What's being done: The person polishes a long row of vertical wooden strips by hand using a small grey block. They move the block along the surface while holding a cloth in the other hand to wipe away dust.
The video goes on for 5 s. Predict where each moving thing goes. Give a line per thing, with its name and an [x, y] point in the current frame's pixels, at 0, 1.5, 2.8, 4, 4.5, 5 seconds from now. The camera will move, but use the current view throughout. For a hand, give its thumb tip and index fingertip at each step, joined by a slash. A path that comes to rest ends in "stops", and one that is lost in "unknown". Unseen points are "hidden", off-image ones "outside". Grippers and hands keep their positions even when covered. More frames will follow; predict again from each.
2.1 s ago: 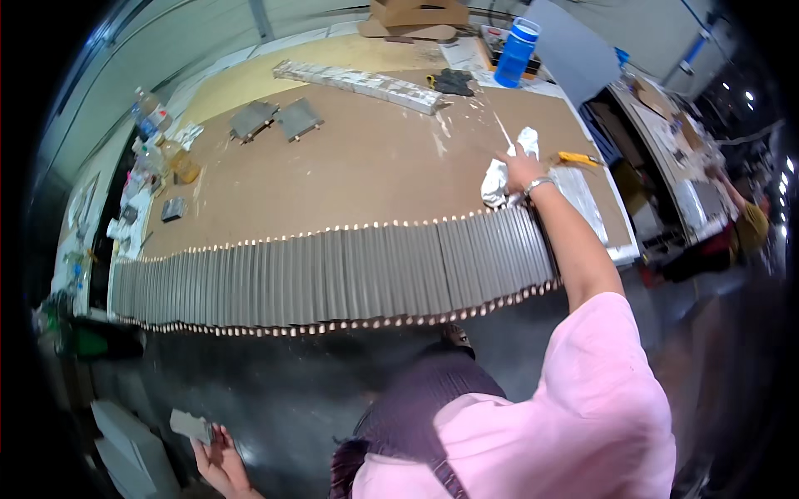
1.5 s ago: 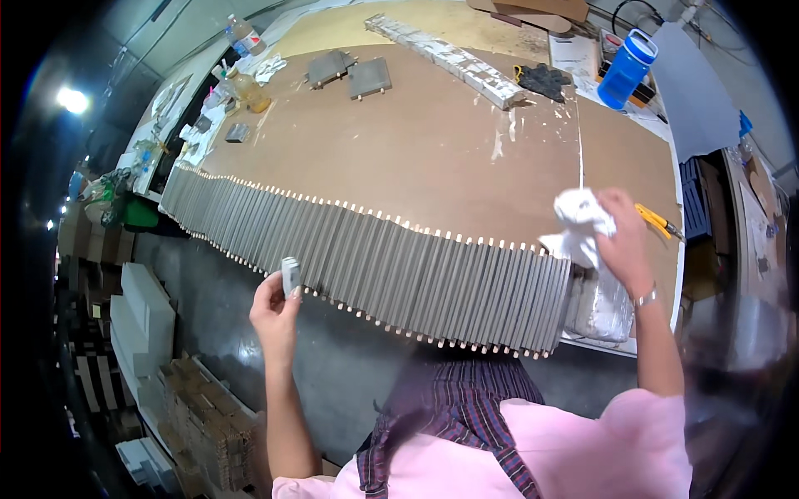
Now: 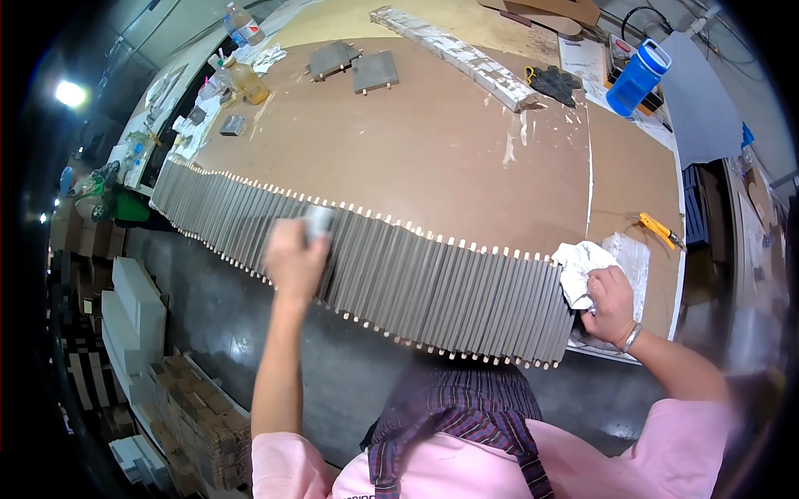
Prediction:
small grey sanding block: [317, 225] [248, 263] [322, 292] [373, 291] [379, 277] [257, 228]
left hand: [321, 232]/[307, 228] [255, 273]/[243, 270] [321, 304]/[308, 292] [325, 293]/[312, 284] [359, 287]/[351, 279] [275, 237]/[262, 230]

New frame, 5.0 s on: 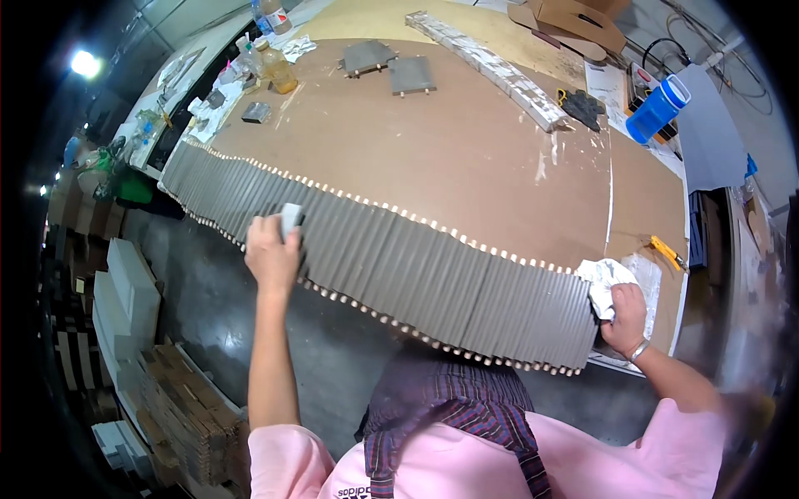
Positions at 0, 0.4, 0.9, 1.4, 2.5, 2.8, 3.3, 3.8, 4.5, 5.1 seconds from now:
small grey sanding block: [291, 220] [337, 204] [339, 203] [249, 174] [298, 197] [293, 210] [232, 218] [268, 232] [250, 244] [279, 222]
left hand: [309, 231]/[296, 222] [327, 220]/[317, 209] [324, 212]/[321, 197] [260, 186]/[262, 168] [274, 200]/[279, 180] [266, 212]/[269, 196] [245, 231]/[244, 211] [252, 246]/[252, 227] [243, 254]/[251, 236] [272, 242]/[277, 221]

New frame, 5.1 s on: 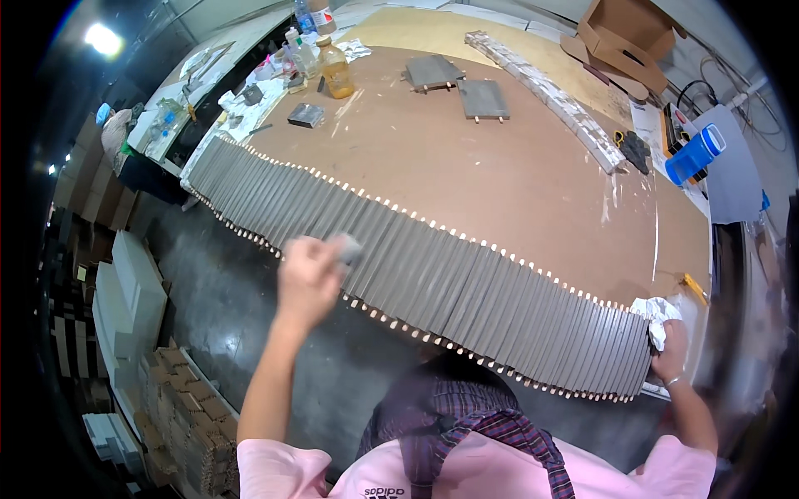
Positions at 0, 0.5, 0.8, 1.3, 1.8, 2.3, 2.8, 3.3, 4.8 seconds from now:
small grey sanding block: [347, 251] [330, 222] [332, 209] [353, 194] [338, 270] [369, 259] [366, 247] [394, 249] [317, 269]
left hand: [336, 273]/[348, 250] [333, 241]/[341, 219] [342, 227]/[349, 205] [341, 209]/[350, 189] [335, 290]/[344, 266] [349, 273]/[368, 253] [345, 259]/[365, 237] [371, 263]/[390, 241] [331, 281]/[322, 260]

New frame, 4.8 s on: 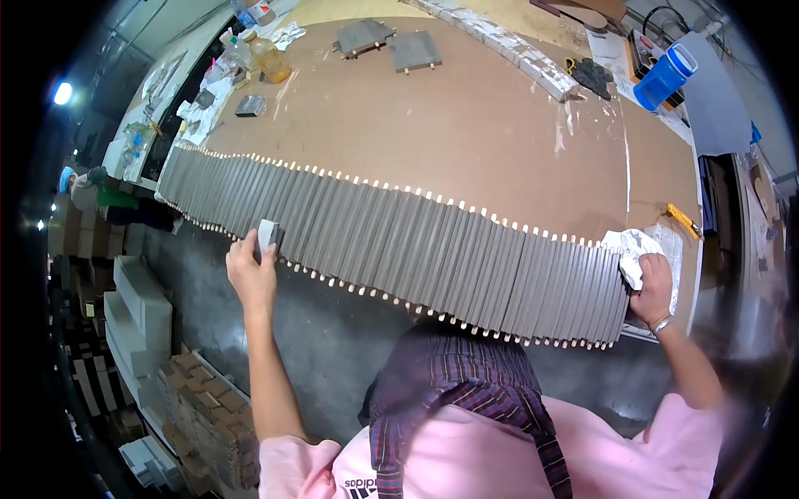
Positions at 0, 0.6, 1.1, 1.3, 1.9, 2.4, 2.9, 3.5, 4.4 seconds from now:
small grey sanding block: [270, 237] [315, 220] [320, 222] [317, 233] [339, 236] [311, 186] [229, 156] [238, 202] [254, 165]
crumpled white cloth: [632, 252] [647, 264] [654, 269] [653, 265] [647, 260] [648, 263] [650, 258] [655, 262] [649, 258]
left hand: [285, 246]/[273, 228] [292, 230]/[293, 223] [312, 243]/[299, 222] [302, 253]/[307, 233] [334, 256]/[332, 236] [283, 194]/[291, 177] [231, 170]/[239, 151] [229, 210]/[239, 192] [247, 181]/[259, 160]
right hand: [641, 283]/[642, 266] [654, 295]/[662, 277] [646, 299]/[664, 286] [649, 294]/[665, 282] [641, 285]/[659, 269] [649, 283]/[660, 272] stops

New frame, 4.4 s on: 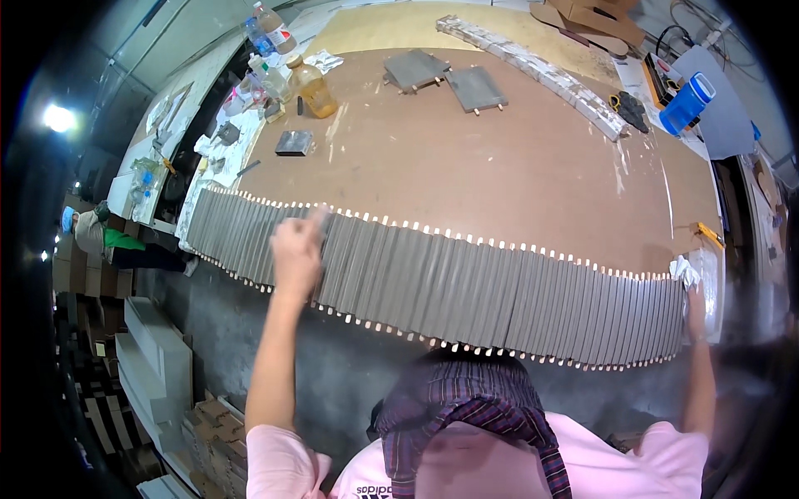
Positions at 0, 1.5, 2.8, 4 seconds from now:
small grey sanding block: [320, 221] [373, 243] [396, 275] [287, 259]
crumpled white cloth: [684, 271] [695, 279] [511, 252] [504, 242]
left hand: [311, 239]/[327, 215] [342, 253]/[363, 228] [376, 293]/[407, 276] [292, 279]/[304, 251]
right hand: [689, 289]/[696, 280] [701, 293]/[707, 286] [512, 244]/[494, 213] [522, 238]/[507, 215]

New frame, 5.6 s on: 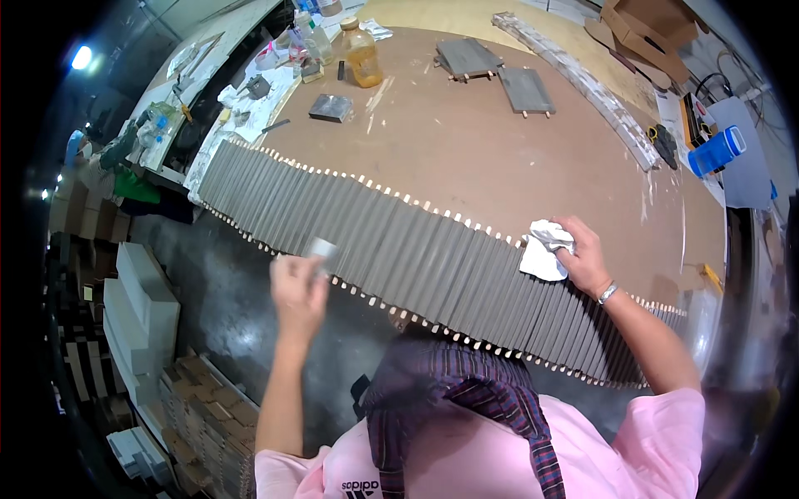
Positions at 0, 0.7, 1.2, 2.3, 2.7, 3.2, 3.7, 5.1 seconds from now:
small grey sanding block: [322, 254] [354, 229] [324, 197] [374, 193] [349, 177] [363, 176] [357, 178] [401, 280]
left hand: [329, 280]/[328, 262] [342, 244]/[342, 221] [319, 216]/[326, 193] [349, 202]/[370, 187] [347, 195]/[367, 180] [355, 193]/[367, 180] [353, 197]/[362, 179] [376, 291]/[390, 269]

